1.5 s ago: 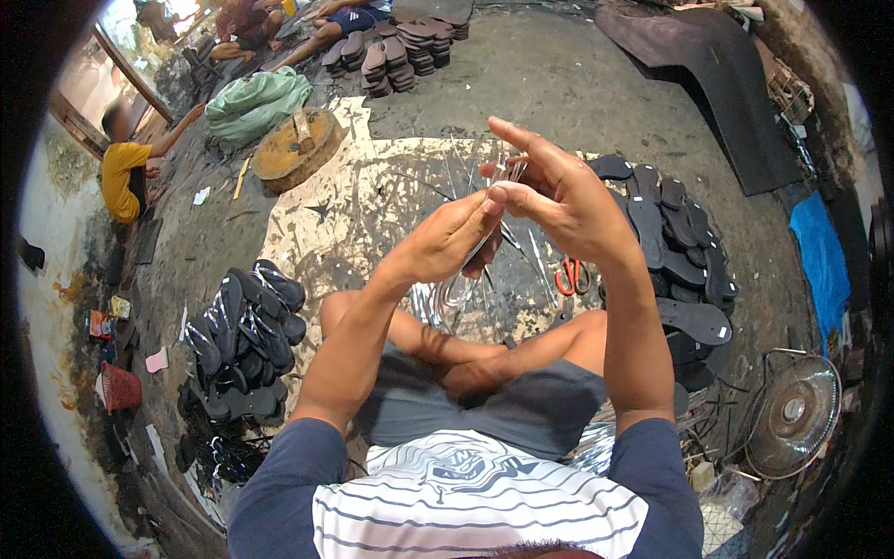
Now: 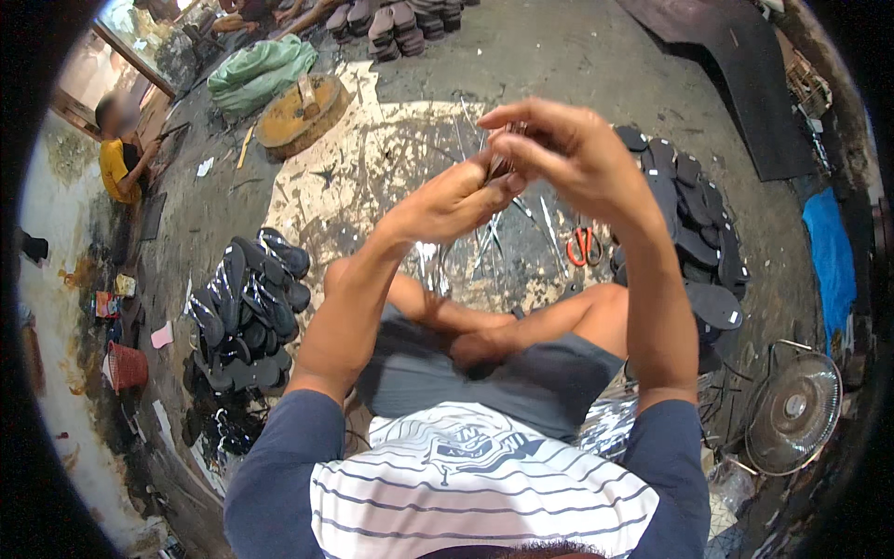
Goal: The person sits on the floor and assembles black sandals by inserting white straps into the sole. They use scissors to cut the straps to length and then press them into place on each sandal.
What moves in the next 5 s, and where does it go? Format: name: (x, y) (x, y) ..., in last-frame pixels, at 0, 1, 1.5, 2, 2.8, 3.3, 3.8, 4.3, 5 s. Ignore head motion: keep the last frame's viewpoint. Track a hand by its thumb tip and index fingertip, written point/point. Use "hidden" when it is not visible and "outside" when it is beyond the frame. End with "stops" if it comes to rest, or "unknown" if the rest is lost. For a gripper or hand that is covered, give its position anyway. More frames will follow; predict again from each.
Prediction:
bundle of silver straps: (482, 189) (494, 149) (398, 128) (374, 169) (435, 195) (421, 189) (454, 208) (454, 214) (425, 224)
orange-handled scissors: (583, 238) (583, 238) (583, 238) (583, 238) (582, 247) (531, 204) (487, 238) (489, 253) (561, 191)
left hand: (518, 181)/(523, 167) (500, 167)/(494, 178) (356, 113)/(375, 134) (257, 103)/(298, 116) (417, 158)/(425, 163) (446, 173)/(454, 173) (473, 217)/(481, 196) (468, 216)/(477, 187) (439, 193)/(431, 188)
right hand: (506, 143)/(490, 127) (579, 68)/(575, 68) (562, 143)/(556, 137) (482, 213)/(478, 201) (562, 222)/(570, 225) (528, 200)/(524, 204) (491, 222)/(459, 249) (492, 226)/(469, 270) (558, 190)/(565, 202)

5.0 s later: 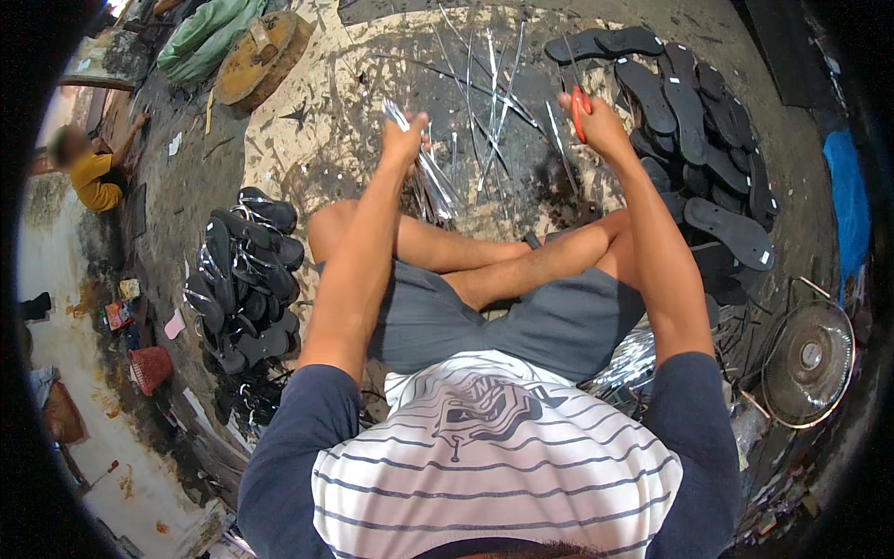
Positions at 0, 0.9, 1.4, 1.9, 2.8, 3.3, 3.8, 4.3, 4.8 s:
bundle of silver straps: (419, 157) (456, 183) hidden hidden hidden hidden hidden hidden hidden
bundle of silver straps: (494, 101) (514, 89) (475, 11) (513, 104) (489, 116) (502, 139) (498, 116) (492, 162) (475, 194)
orange-handled scissors: (578, 106) (626, 151) stops
left hand: (433, 116)/(423, 111) (479, 121)/(449, 109) outside (548, 88)/(545, 48) (521, 63)/(543, 62) (508, 65)/(546, 54) (498, 74)/(514, 63) (518, 126)/(540, 153) (523, 141)/(534, 153)
right hand: (575, 106)/(583, 119) (515, 112)/(525, 109) (488, 131)/(500, 119) (480, 139)/(481, 120) (551, 47)/(539, 28) (564, 26)/(554, 13) (571, 8)/outside (505, 89)/(482, 64) (541, 55)/(518, 33)

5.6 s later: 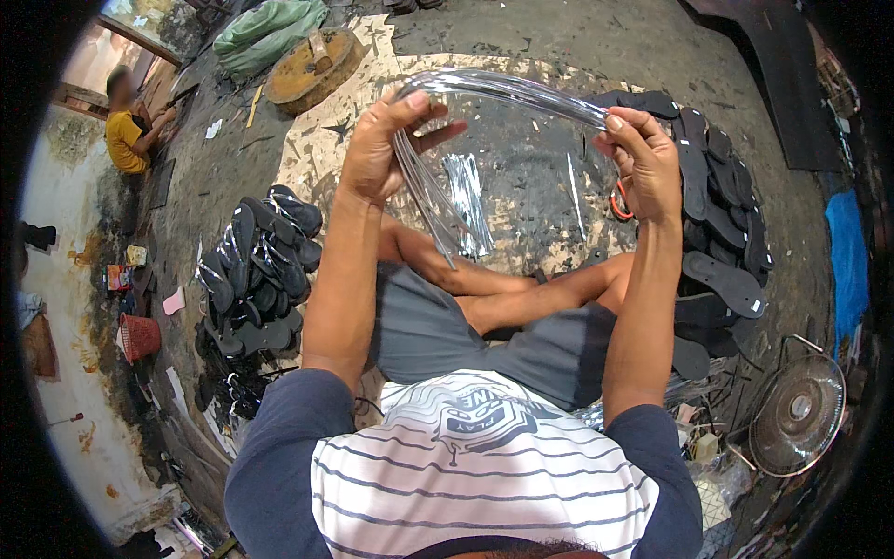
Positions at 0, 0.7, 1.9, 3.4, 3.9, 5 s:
bundle of silver straps: (440, 84) (422, 131) (437, 145) (503, 211) (463, 202) hidden
orange-handled scissors: (620, 198) (620, 198) (536, 178) (537, 224) (615, 191) (624, 185)
black sandal sole: (660, 157) (660, 157) (660, 157) (660, 157) (660, 157) (602, 157)
left hand: (412, 94)/(423, 98) (351, 35)/(369, 58) (460, 128)/(465, 130) (500, 224)/(534, 192) (480, 196)/(431, 178) (507, 193)/(485, 174)
right hand: (614, 120)/(610, 112) (507, 157)/(504, 126) (549, 163)/(525, 182) (536, 203)/(511, 246) (609, 184)/(623, 183) (590, 193)/(607, 147)

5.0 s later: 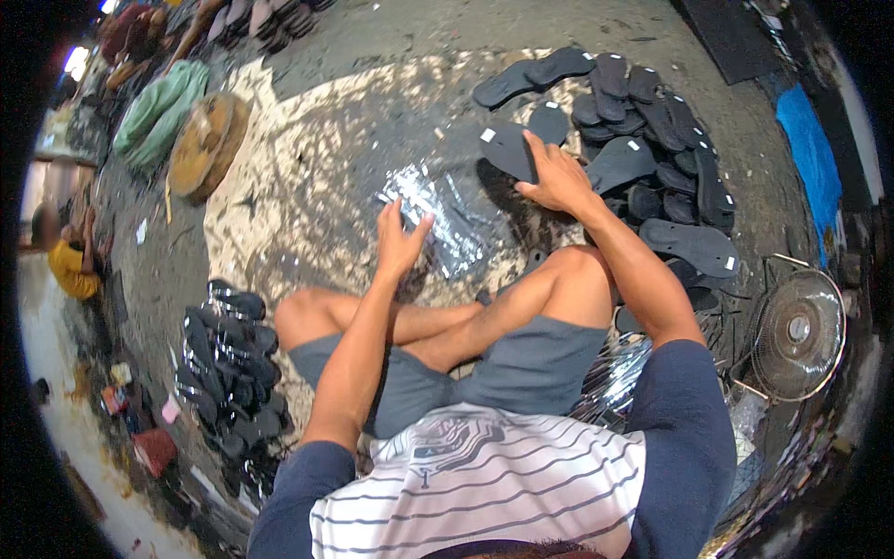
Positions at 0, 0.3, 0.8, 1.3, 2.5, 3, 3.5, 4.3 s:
black sandal sole: (517, 157) (354, 268) (332, 405) (332, 405) (356, 369) (351, 358) (347, 323) (353, 289)
single silver strap: hidden hidden (447, 192) (368, 293) (426, 496) (402, 502) (354, 344) (372, 295)
left hand: (429, 220)/(402, 203) (328, 249)/(315, 239) (321, 303)/(292, 270) (349, 298)/(347, 262) (333, 338)/(302, 302) (325, 345)/(323, 322) (344, 341)/(332, 307) (364, 313)/(338, 258)
right hand: (517, 193)/(522, 136) (429, 181)/(435, 169) (440, 199)/(450, 190) (400, 299)/(399, 281) outside outside (370, 350)/(375, 338) (370, 285)/(379, 275)

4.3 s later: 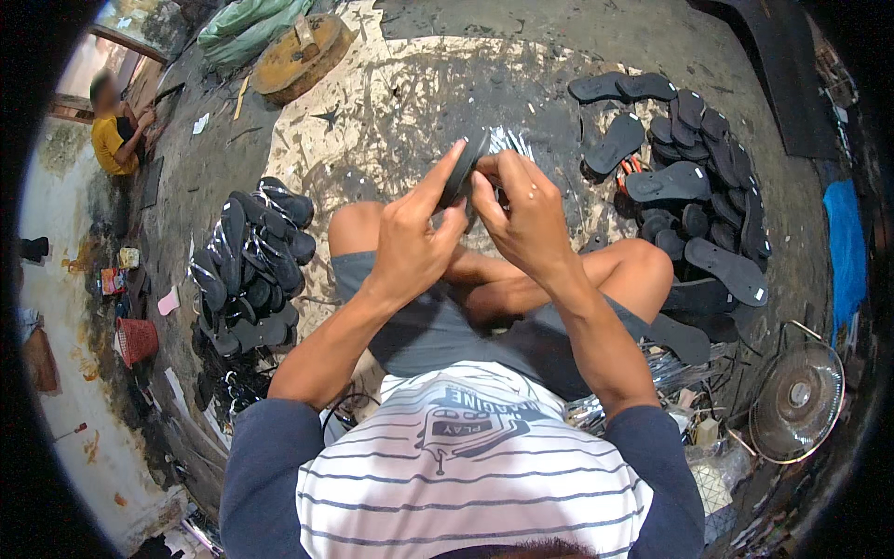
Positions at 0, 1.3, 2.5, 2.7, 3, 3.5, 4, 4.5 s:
black sandal sole: (462, 170) (465, 152) (521, 162) (539, 153) (505, 180) (427, 167) (442, 166) (445, 153)
single silver strap: (471, 189) hidden (550, 140) (519, 171) (472, 264) (490, 214) (478, 239) (476, 226)
left hand: (454, 206)/(457, 141) (460, 180)/(455, 125) (439, 175)/(438, 148) (460, 170)/(463, 139) (418, 151)/(437, 126) (425, 140)/(432, 121) (461, 167)/(453, 149) (465, 175)/(457, 153)
right hand: (473, 178)/(483, 173) (469, 165)/(480, 159) (534, 158)/(502, 163) (530, 154)/(506, 169) (514, 190)/(496, 198) (549, 157)/(563, 146) (486, 162)/(491, 149) (479, 163)/(495, 156)

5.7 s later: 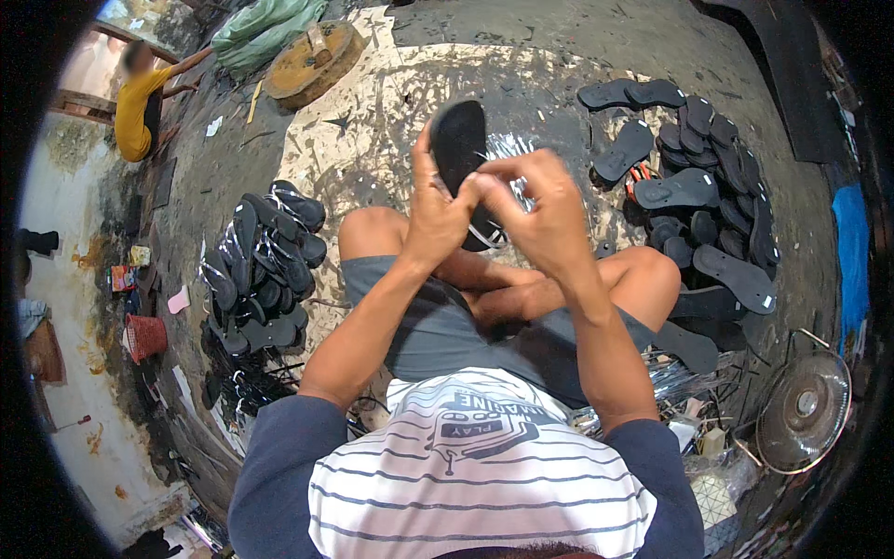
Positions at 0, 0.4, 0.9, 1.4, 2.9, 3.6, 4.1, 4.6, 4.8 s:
black sandal sole: (462, 165) (500, 194) (494, 197) (502, 186) (235, 247) (216, 278) stops
black sandal sole: (623, 151) (623, 151) (623, 151) (623, 151) (630, 141) (396, 270) (411, 314) stops
single silver strap: (482, 235) (467, 208) (497, 183) (497, 187) (223, 247) hidden hidden hidden hidden
single silver strap: hidden hidden hidden hidden hidden (531, 165) (472, 166) (470, 181) (467, 176)
left hand: (481, 175)/(449, 124) (496, 204)/(470, 142) (481, 197)/(477, 155) (486, 193)/(484, 149) (233, 263)/(228, 263) (369, 248)/(340, 208) (449, 151)/(453, 128) (445, 178)/(454, 155) (448, 179)/(455, 151)
right hand: (481, 186)/(489, 172) (479, 201)/(483, 197) (506, 190)/(507, 180) (501, 188)/(513, 181) (584, 151)/(610, 140) (524, 169)/(529, 164) (485, 201)/(483, 178) (509, 198)/(496, 162) (503, 213)/(484, 174)

